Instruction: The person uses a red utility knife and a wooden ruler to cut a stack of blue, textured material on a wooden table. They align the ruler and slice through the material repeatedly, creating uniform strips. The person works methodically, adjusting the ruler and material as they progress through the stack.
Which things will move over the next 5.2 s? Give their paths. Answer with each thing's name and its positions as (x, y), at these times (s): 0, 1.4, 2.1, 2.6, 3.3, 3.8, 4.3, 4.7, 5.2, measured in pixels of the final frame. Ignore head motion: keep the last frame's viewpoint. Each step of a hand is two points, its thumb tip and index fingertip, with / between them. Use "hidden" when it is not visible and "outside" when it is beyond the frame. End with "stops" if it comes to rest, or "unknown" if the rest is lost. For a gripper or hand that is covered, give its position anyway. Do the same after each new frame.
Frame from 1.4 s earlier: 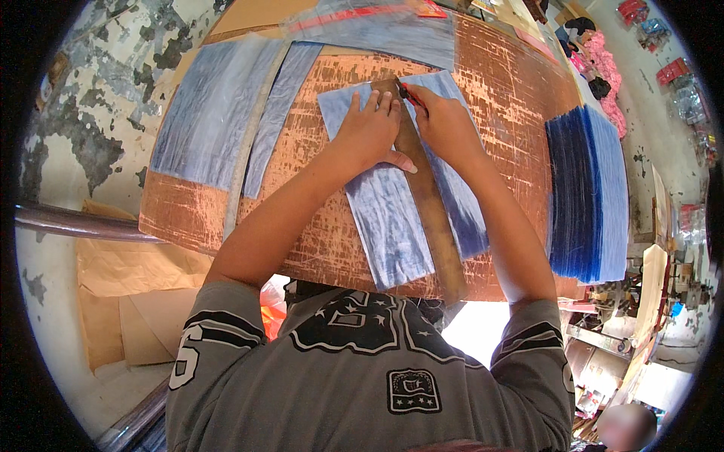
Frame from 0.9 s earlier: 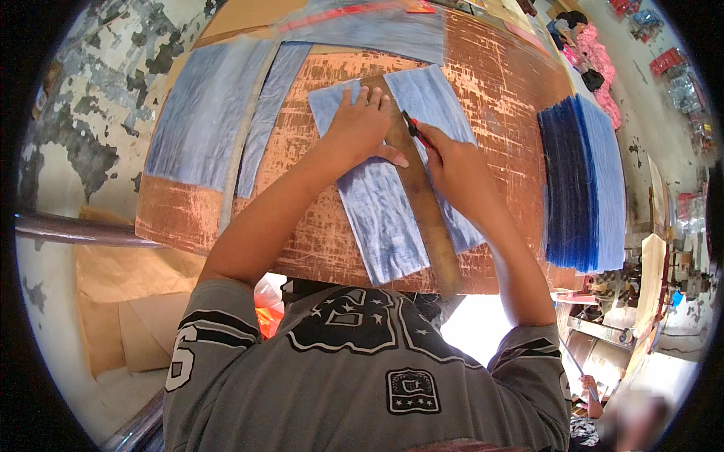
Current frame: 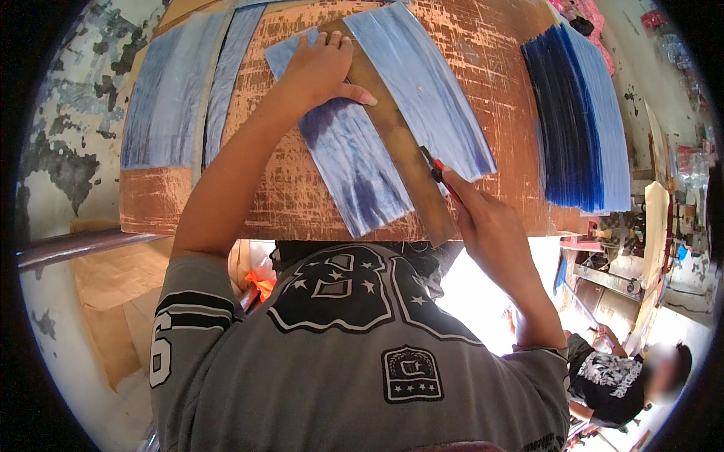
red utility knife: (441, 177) (491, 223) (526, 180) (504, 196) (479, 208) (453, 196) stops
wooden ruler: (393, 129) (379, 129) (386, 128) (383, 128) (366, 122) (375, 122) (380, 123) (382, 124) (387, 121)
left hand: (367, 105)/(341, 38) (359, 105)/(336, 39) (366, 111)/(336, 40) (364, 91)/(327, 33) (345, 68)/(316, 19) stops
right hand: (461, 209)/(450, 167) (509, 254)/(506, 219) (524, 206)/(516, 191) (497, 218)/(500, 204) (461, 217)/(465, 209) (438, 206)/(442, 204) stops

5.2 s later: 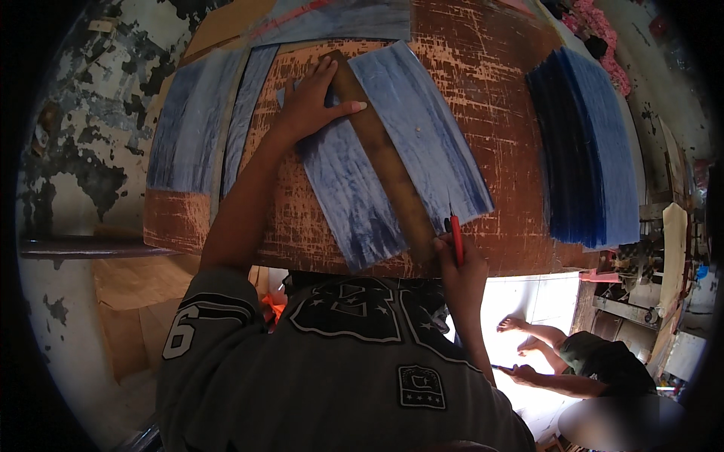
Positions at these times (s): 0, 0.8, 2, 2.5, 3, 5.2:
red utility knife: (456, 235) (457, 231) (459, 233) (470, 234) (484, 232) (454, 235)
right hand: (439, 241)/(444, 239) (438, 242)/(446, 242) (439, 240)/(449, 243) (449, 238)/(456, 237) (465, 244)/(464, 241) (438, 241)/(447, 244)

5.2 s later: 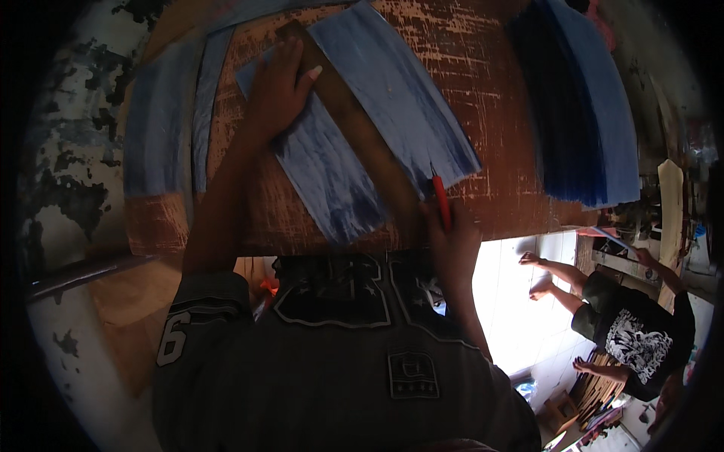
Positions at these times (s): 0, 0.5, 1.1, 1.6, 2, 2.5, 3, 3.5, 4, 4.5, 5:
red utility knife: (441, 199) (444, 197) (448, 194) (446, 196) (446, 205) (402, 64) (327, 34) (325, 40) (362, 91) (417, 180) (441, 225)
wooden ruler: (355, 125) (356, 123) (359, 125) (357, 122) (357, 123) (352, 112) (349, 112) (349, 111) (350, 111) (358, 117) (360, 122)
left hand: (315, 71)/(297, 41) (317, 70)/(298, 41) (322, 69)/(302, 40) (327, 84)/(306, 52) (348, 129)/(314, 68) (358, 126)/(319, 65) (361, 125)/(323, 68) (362, 125)/(326, 68) (360, 125)/(325, 68) (355, 119)/(321, 64) (349, 118)/(320, 62)
right hand: (424, 207)/(435, 209) (427, 206)/(438, 206) (428, 203)/(440, 205) (426, 206)/(440, 207) (427, 212)/(441, 206) (405, 88)/(400, 49) (336, 39)/(324, 22) (331, 53)/(324, 30) (380, 106)/(365, 82) (442, 208)/(423, 170) (465, 262)/(448, 219)

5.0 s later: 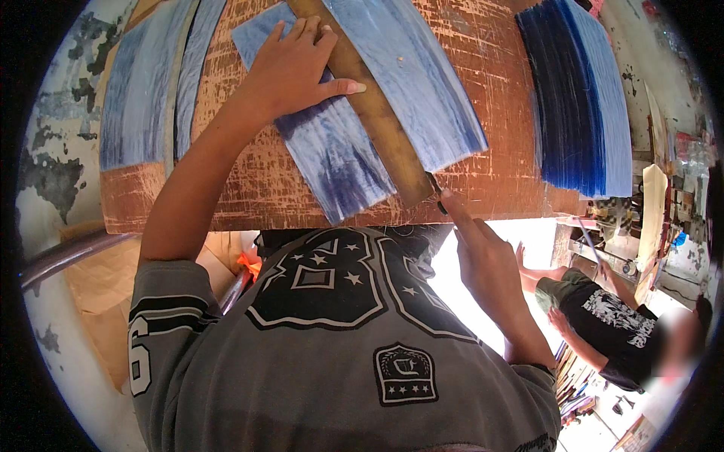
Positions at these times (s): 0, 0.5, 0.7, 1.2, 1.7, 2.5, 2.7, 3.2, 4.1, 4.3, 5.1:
red utility knife: (442, 202) (462, 207) (500, 161) outside outside (377, 69) (410, 127) (445, 206) (369, 17) outside (350, 29)
left hand: (352, 86)/(325, 26) (355, 88)/(325, 29) (358, 89)/(325, 30) (364, 91)/(331, 32) (367, 93)/(335, 36) (365, 91)/(334, 34) (363, 89)/(333, 31) (356, 88)/(328, 31) (361, 91)/(327, 29) stops
right hand: (465, 241)/(450, 197) (483, 237)/(473, 203) (504, 185)/(500, 140) (368, 1)/outside (347, 4)/outside (402, 87)/(386, 62) (437, 155)/(420, 120) (468, 245)/(453, 201) (383, 26)/(370, 6) outside (368, 38)/(356, 19)

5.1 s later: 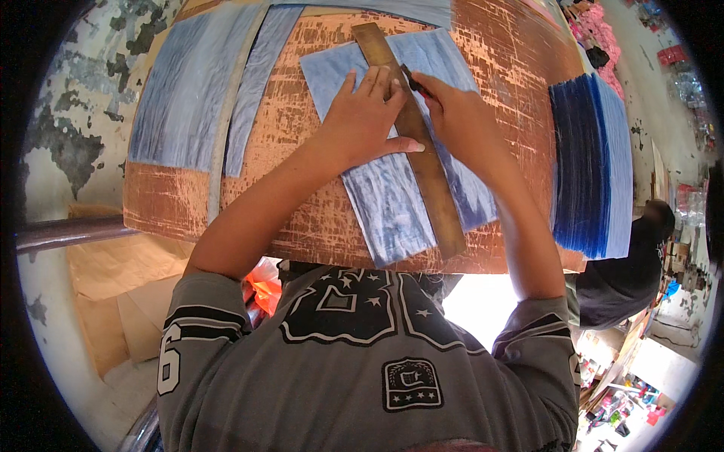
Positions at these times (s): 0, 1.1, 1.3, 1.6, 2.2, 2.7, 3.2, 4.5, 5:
red utility knife: (415, 86) (506, 249) (501, 174) (429, 57) (402, 55) (453, 186) (469, 260) (417, 50) (400, 49)
left hand: (416, 147)/(397, 84) (406, 145)/(384, 76) (411, 145)/(387, 76) (416, 149)/(390, 80) (418, 149)/(394, 83) (414, 145)/(392, 77) (410, 143)/(385, 75) (414, 142)/(374, 74) (417, 144)/(386, 75)
right hand: (431, 100)/(421, 77) (511, 271)/(508, 239) (506, 186)/(503, 153) (435, 67)/(427, 45) (413, 64)/(404, 49) (472, 211)/(459, 177) (478, 287)/(477, 256) (425, 59)/(414, 38) (409, 56)/(400, 39)

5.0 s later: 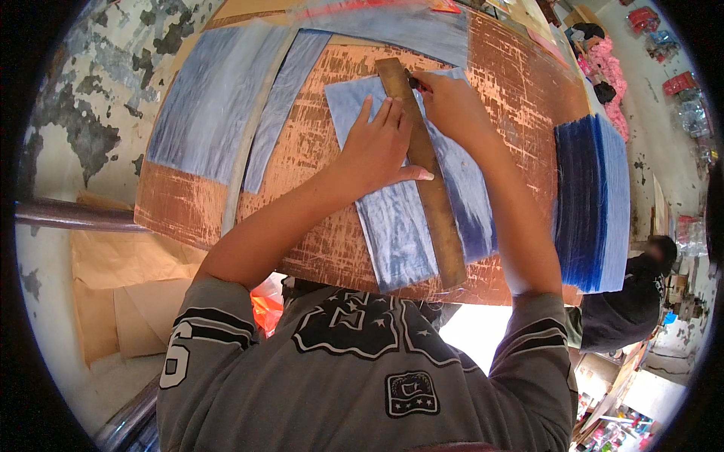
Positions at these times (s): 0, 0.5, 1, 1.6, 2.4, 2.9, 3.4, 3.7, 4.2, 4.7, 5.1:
red utility knife: (416, 85) (449, 174) (468, 290) (480, 217) (440, 163) (443, 174) (450, 213) (501, 218) (565, 234) (578, 267) (554, 272)
wooden ruler: (425, 169) (428, 172) (423, 176) (415, 177) (414, 172) (418, 170) (422, 182) (418, 185) (419, 186) (364, 180) (350, 172)
thin stack of blue textured sheets: (414, 175) (414, 175) (414, 175) (414, 175) (414, 172) (411, 173) (416, 188) (412, 188) (421, 191) stops
left hand: (426, 178)/(402, 110) (424, 172)/(398, 107) (415, 168)/(391, 99) (416, 177)/(388, 104) (414, 173)/(391, 113) (418, 166)/(414, 115) (420, 168)/(422, 124) (417, 166)/(414, 122) (417, 213)/(429, 178) (388, 172)/(379, 149) (446, 179)/(466, 150)
right hand: (424, 93)/(416, 75) (463, 198)/(454, 168) (482, 320)/(478, 285) (484, 241)/(487, 205) (453, 191)/(449, 153) (457, 207)/(452, 167) (463, 249)/(460, 207) (498, 240)/(509, 203) (544, 264)/(558, 238) (587, 298)/(579, 268) (577, 308)/(566, 257)

